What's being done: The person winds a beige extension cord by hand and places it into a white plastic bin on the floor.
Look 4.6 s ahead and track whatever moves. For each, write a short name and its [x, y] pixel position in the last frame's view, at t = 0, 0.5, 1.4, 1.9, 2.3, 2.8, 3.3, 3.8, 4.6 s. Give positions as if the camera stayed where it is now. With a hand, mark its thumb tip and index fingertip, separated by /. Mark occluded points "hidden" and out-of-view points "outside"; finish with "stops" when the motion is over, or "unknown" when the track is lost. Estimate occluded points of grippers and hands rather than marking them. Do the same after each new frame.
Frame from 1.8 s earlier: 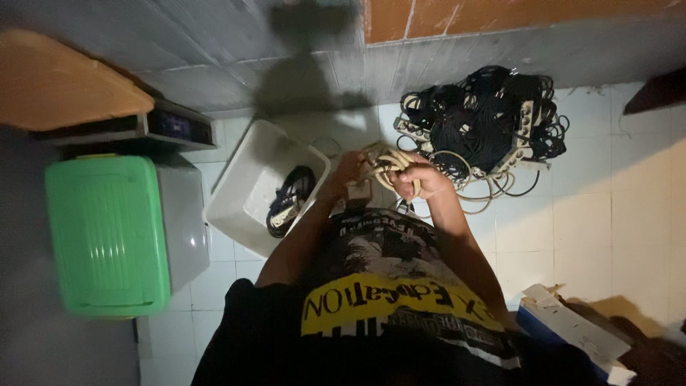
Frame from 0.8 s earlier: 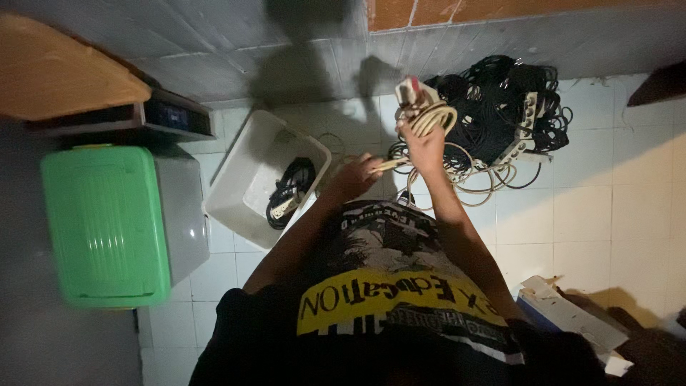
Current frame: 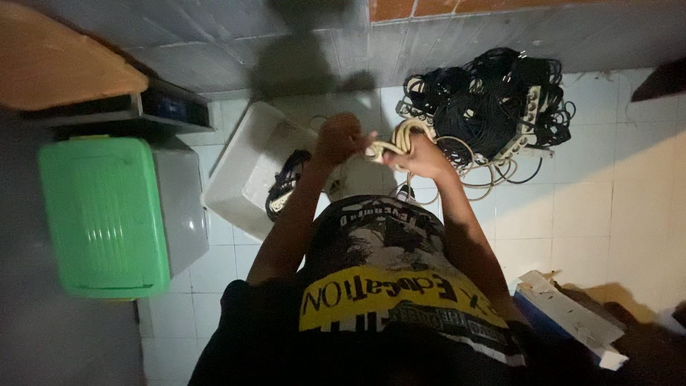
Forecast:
beige extension cord with power strip: [397, 140] [417, 118] [419, 153] [395, 167] [378, 163] [399, 149] [405, 112] [407, 114] [391, 127]
left hand: [373, 135]/[356, 140] [385, 163]/[374, 169] [371, 120]/[370, 124] [359, 108]/[358, 112] [383, 104]/[379, 108] [375, 116]/[373, 106] [398, 172]/[390, 172] [398, 162]/[398, 159] [396, 157]/[395, 148]
right hand: [388, 162]/[390, 155] [409, 119]/[405, 122] [471, 169]/[439, 153] [412, 182]/[399, 180] [374, 183]/[378, 178] [386, 149]/[385, 157] [432, 102]/[422, 104] [444, 106]/[425, 107] [393, 130]/[391, 123]

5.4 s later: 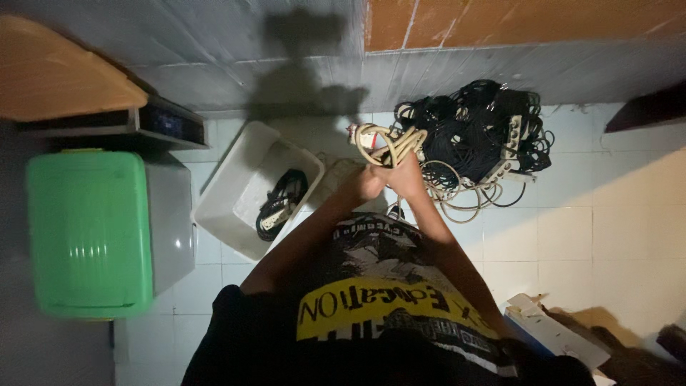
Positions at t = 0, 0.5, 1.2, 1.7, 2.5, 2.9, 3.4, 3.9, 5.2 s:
beige extension cord with power strip: [388, 145] [416, 123] [384, 180] [401, 146] [402, 128] [403, 131] [405, 135] [412, 134] [389, 185]
left hand: [386, 177]/[389, 173] [378, 177]/[379, 175] [374, 144]/[376, 147] [394, 140]/[386, 142] [384, 161]/[380, 160] [389, 159]/[387, 161] [388, 179]/[386, 176] [385, 188]/[386, 196] [392, 137]/[372, 145]
right hand: [372, 167]/[374, 154] [418, 152]/[414, 137] [401, 210]/[385, 180] [381, 175]/[384, 167] [386, 147]/[389, 141] [401, 155]/[401, 138] [416, 142]/[403, 135] [435, 139]/[415, 129] [391, 195]/[391, 180]

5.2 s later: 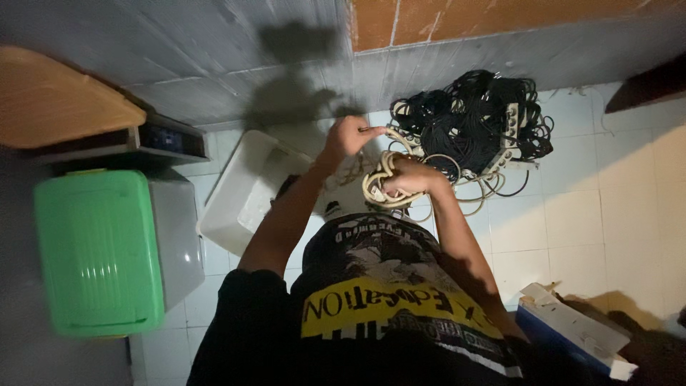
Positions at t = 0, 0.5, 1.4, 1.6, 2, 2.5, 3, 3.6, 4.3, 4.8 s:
beige extension cord with power strip: [384, 180] [402, 147] [403, 135] [412, 131] [399, 136] [397, 137] [391, 145] [386, 145] [412, 140] [445, 136]
left hand: [383, 131]/[364, 141] [385, 140]/[381, 145] [402, 171]/[398, 151] [390, 175]/[390, 167] [392, 162]/[388, 149] [391, 170]/[385, 166] [384, 181]/[381, 176] [376, 175]/[372, 160] [314, 154]/[329, 157] [270, 158]/[283, 159]
right hand: [386, 190]/[386, 175] [394, 151]/[397, 147] [407, 126]/[410, 126] [423, 123]/[424, 119] [414, 134]/[404, 131] [401, 148]/[396, 141] [388, 161]/[387, 149] [392, 154]/[383, 148] [421, 146]/[409, 139] [455, 146]/[450, 136]

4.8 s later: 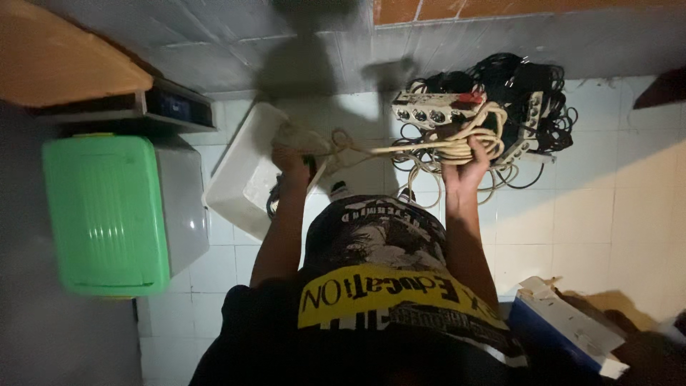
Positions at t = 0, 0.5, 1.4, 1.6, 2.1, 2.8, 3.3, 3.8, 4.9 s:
beige extension cord with power strip: [463, 127] [443, 122] [419, 121] [425, 125] [466, 103] [450, 111] [414, 126] [403, 163] [410, 131]
left hand: [279, 137]/[291, 139] [309, 152]/[314, 158] [347, 140]/[354, 138] [347, 139]/[346, 138] [324, 149]/[323, 150] [341, 169]/[339, 170] [381, 144]/[387, 148] [364, 77]/[373, 82] [399, 139]/[397, 133]
right hand: [473, 139]/[469, 127] [453, 132]/[448, 121] [427, 132]/[415, 123] [432, 132]/[420, 123] [470, 122]/[464, 108] [451, 125]/[444, 108] [424, 140]/[414, 125] [412, 197]/[395, 170] [391, 152]/[389, 147]

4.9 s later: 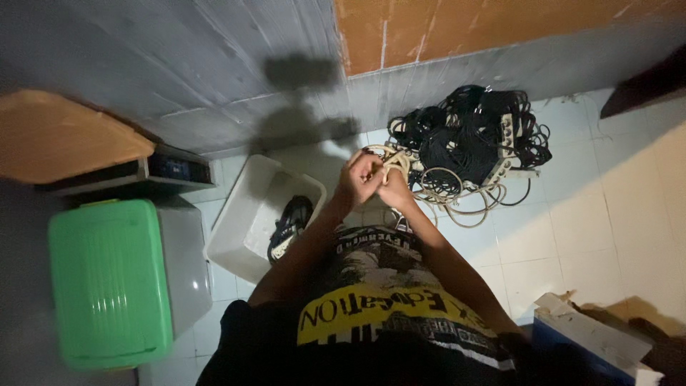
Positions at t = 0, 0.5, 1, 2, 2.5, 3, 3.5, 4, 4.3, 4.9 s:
beige extension cord with power strip: [390, 164] [383, 167] [388, 162] [386, 163] [370, 168] [375, 161] [375, 163] [393, 142] [408, 143] [378, 193]
left hand: [380, 171]/[377, 166] [396, 186]/[392, 178] [386, 177]/[382, 168] [365, 185]/[361, 179] [369, 199]/[366, 189] [375, 206]/[373, 183] [375, 199]/[374, 198] [384, 201]/[384, 201] [380, 200]/[373, 199] [375, 181]/[371, 173]
right hand: [376, 185]/[375, 181] [375, 180]/[371, 180] [383, 181]/[379, 169] [374, 184]/[371, 176] [373, 192]/[367, 171] [379, 172]/[375, 164] [375, 174]/[367, 161] [382, 162]/[384, 144] [388, 162]/[392, 155] [374, 197]/[375, 185]

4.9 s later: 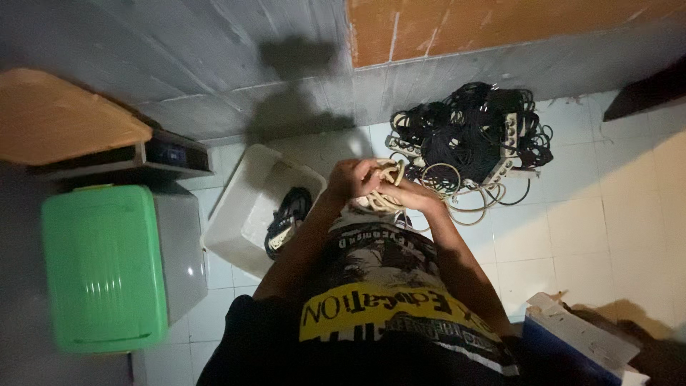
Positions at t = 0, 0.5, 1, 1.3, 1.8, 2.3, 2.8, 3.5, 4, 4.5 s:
beige extension cord with power strip: [381, 186] [379, 189] [379, 184] [377, 172] [383, 136] [421, 138] [413, 159] [425, 126] [382, 149] [389, 153]
left hand: [378, 173]/[375, 165] [393, 160]/[389, 148] [359, 173]/[364, 169] [371, 173]/[376, 166] [400, 185]/[402, 177] [380, 185]/[371, 178] [388, 176]/[374, 158] [341, 171]/[343, 179] [366, 169]/[367, 168] [387, 180]/[384, 169]
right hand: [377, 189]/[378, 177] [383, 203]/[377, 180] [388, 201]/[384, 178] [385, 194]/[378, 164] [389, 159]/[384, 137] [397, 167]/[403, 149] [398, 184]/[402, 162] [411, 153]/[419, 138] [375, 191]/[376, 154] [381, 190]/[386, 160]

